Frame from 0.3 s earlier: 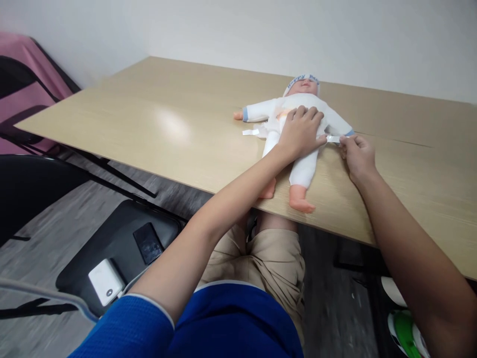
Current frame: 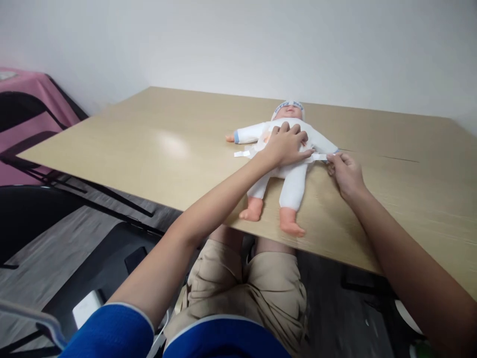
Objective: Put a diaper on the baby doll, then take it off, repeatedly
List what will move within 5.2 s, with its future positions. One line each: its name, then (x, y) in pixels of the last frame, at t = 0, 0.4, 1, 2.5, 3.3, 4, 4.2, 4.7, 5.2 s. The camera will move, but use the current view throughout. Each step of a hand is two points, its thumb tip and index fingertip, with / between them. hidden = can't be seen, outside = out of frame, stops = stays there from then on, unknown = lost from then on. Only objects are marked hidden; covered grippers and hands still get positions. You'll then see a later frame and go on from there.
left hand: (311, 151)/(304, 142) (308, 157)/(305, 139) (309, 156)/(306, 138) (276, 125)/(274, 135) (277, 162)/(274, 166) (278, 172)/(263, 175) (276, 171)/(266, 174) (275, 170)/(265, 171) (273, 169)/(260, 157)
right hand: (325, 151)/(331, 161) (315, 139)/(323, 150) (308, 146)/(302, 139) (271, 133)/(270, 120) (291, 163)/(283, 164) (286, 177)/(290, 179) (286, 178)/(287, 177) (283, 180)/(286, 176) (292, 171)/(309, 167)

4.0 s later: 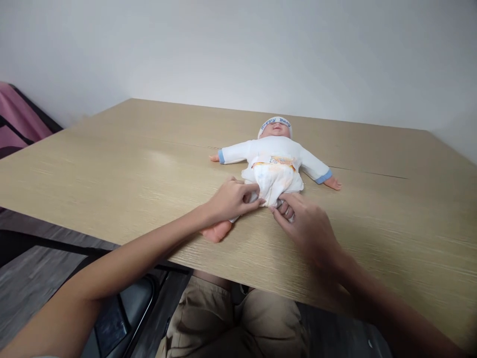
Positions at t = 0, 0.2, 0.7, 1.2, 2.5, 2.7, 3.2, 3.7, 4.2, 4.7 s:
baby doll in white outfit: (274, 171) (272, 170) (273, 169) (273, 171) (272, 170) (272, 170) (274, 172) (295, 183) outside outside
white diaper with orange print: (274, 183) (273, 182) (273, 182) (273, 184) (272, 185) (274, 184) (275, 185) (303, 200) outside outside
left hand: (266, 201)/(250, 204) (264, 200)/(253, 203) (262, 199)/(251, 201) (260, 198)/(245, 184) (261, 182)/(257, 188) (258, 180)/(253, 188) (244, 166)/(242, 153) (251, 169)/(237, 166) outside outside
right hand: (276, 206)/(279, 208) (275, 208)/(276, 205) (272, 211)/(275, 206) (281, 200)/(300, 194) (287, 197)/(292, 203) (290, 196)/(294, 198) (315, 173)/(324, 162) (318, 165)/(319, 161) outside/(309, 341) outside

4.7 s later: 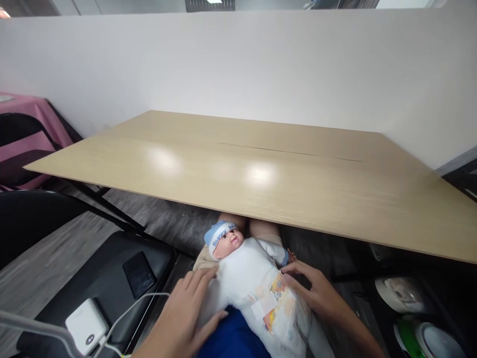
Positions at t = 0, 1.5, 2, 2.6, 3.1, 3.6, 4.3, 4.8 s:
baby doll in white outfit: (262, 294) (257, 285) (250, 284) (246, 296) (248, 293) (246, 291) (244, 298) (250, 315)
white diaper with orange print: (282, 310) hidden hidden (277, 251) (267, 246) (274, 257) (272, 231) (272, 231)
left hand: (224, 310)/(223, 274) (309, 316)/(300, 290) (306, 315)/(298, 289) (294, 350)/(297, 310) (295, 348)/(298, 307) (296, 350)/(295, 309) (262, 343)/(269, 319) (204, 303)/(187, 276)

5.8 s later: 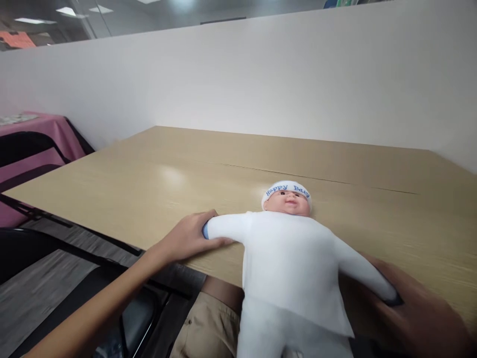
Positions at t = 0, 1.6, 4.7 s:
baby doll in white outfit: (294, 298) (287, 185) (291, 200)
left hand: (230, 238)/(218, 229) (242, 172)/(237, 164) outside/(248, 344)

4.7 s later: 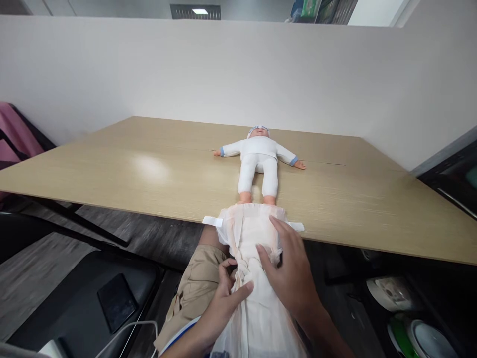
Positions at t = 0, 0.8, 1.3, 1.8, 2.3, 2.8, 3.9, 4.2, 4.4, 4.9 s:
baby doll in white outfit: (259, 159) (258, 157) (260, 155) (259, 141) (259, 137) (256, 139) (259, 155) (256, 151) stops
white diaper with orange print: (252, 273) (250, 252) (251, 247) (256, 227) (257, 206) (257, 187) (259, 185) (257, 184) (257, 179) (257, 159)
left hand: (249, 277)/(237, 260) (239, 200)/(245, 196) (266, 198)/(276, 198) (270, 162)/(285, 155) (276, 142)/(280, 135) (270, 151)/(280, 140) (227, 191)/(248, 190) (245, 200)/(245, 189) (243, 188)/(244, 187) (248, 138)/(245, 144)
right hand: (262, 243)/(270, 218) (245, 228)/(249, 208) (246, 230)/(250, 209) (248, 211)/(251, 189) unknown

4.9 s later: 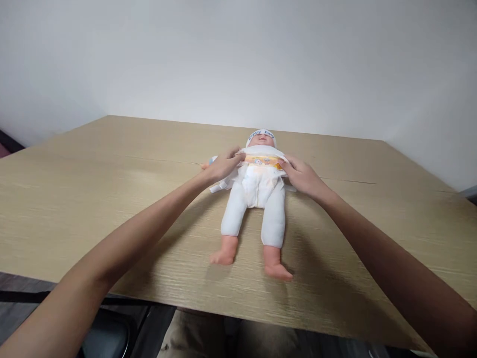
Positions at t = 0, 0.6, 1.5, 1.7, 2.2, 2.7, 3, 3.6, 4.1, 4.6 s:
white diaper with orange print: (260, 182) (258, 191) (255, 201) (256, 201) (255, 200) (257, 195) stops
left hand: (246, 154)/(242, 161) (239, 161)/(238, 159) (288, 194)/(283, 178) (287, 195)/(283, 177) (286, 194)/(281, 175) (257, 170)/(261, 159) (220, 186)/(224, 181) (214, 176)/(201, 187) (248, 158)/(248, 170) (241, 165)/(235, 171)
right hand: (276, 159)/(274, 168) (289, 168)/(292, 173) (296, 190)/(304, 202) (297, 182)/(303, 194) (283, 186)/(280, 183) (279, 194)/(272, 176) (279, 193)/(272, 176) (239, 174)/(238, 177) (246, 169)/(240, 157) (263, 166)/(249, 156)

